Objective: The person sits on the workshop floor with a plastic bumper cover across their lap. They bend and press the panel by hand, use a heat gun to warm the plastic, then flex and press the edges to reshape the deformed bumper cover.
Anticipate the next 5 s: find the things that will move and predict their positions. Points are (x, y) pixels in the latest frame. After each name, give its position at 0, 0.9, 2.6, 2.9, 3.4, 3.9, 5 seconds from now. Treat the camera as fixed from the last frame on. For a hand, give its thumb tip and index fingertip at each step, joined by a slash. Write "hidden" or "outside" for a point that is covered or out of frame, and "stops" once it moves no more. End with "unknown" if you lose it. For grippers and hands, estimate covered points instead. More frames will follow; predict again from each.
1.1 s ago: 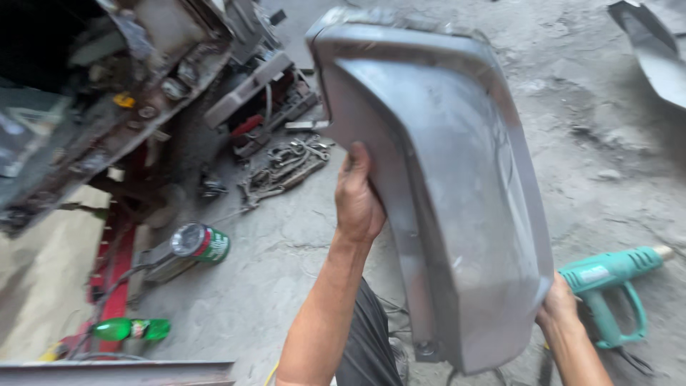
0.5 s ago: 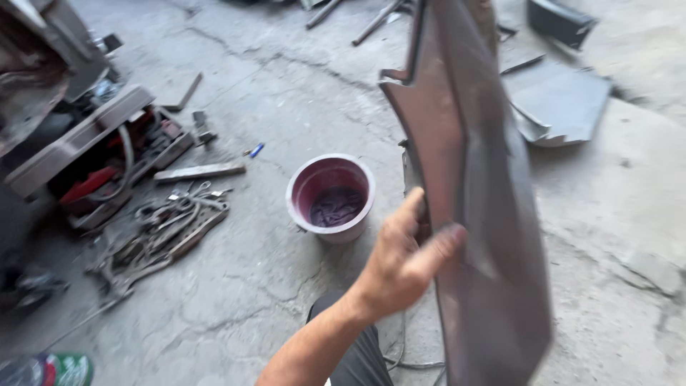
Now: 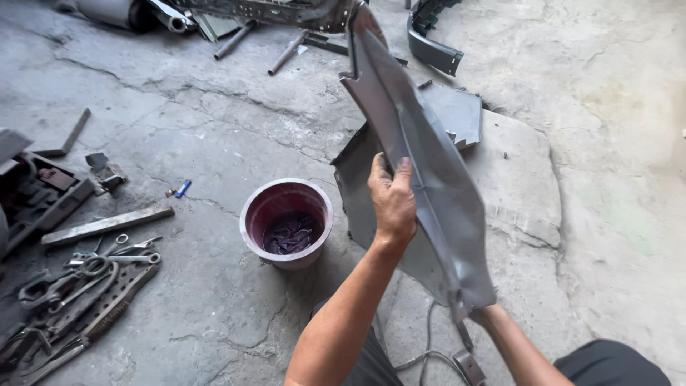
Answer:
gray plastic bumper cover: (418, 193) (452, 209) (450, 253) (312, 242) (289, 229) (331, 224) (307, 261)
left hand: (406, 154)/(410, 151) (478, 196)/(482, 183) (390, 296)/(383, 287) (303, 301)/(289, 288) (341, 318)/(341, 302) (353, 286)/(356, 267) (280, 288)/(278, 286)
right hand: (448, 274)/(439, 265) (503, 178)/(490, 162) (611, 267)/(615, 262) (408, 260)/(407, 253) (367, 260)/(381, 251) (378, 286)/(386, 263) (417, 246)/(398, 252)

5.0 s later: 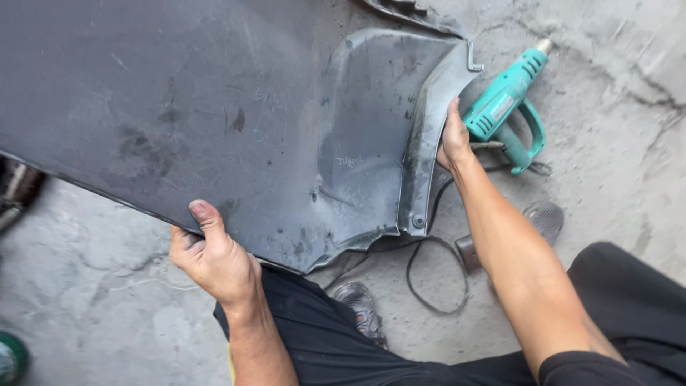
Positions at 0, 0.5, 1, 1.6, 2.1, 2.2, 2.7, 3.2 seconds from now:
gray plastic bumper cover: (268, 123) (291, 138) (293, 154) (302, 149) (301, 146) (304, 147) (365, 94) outside
left hand: (197, 204)/(201, 191) (183, 202)/(200, 196) (191, 214)/(211, 220) (181, 192)/(193, 179) (180, 190)/(191, 174) (181, 191)/(190, 173) (253, 143)/(239, 122) outside
right hand: (456, 91)/(424, 94) (488, 96)/(459, 91) (508, 80)/(482, 76) (490, 142)/(473, 132) (492, 145)/(475, 141) (493, 144)/(476, 142) (603, 192)/(620, 143) outside

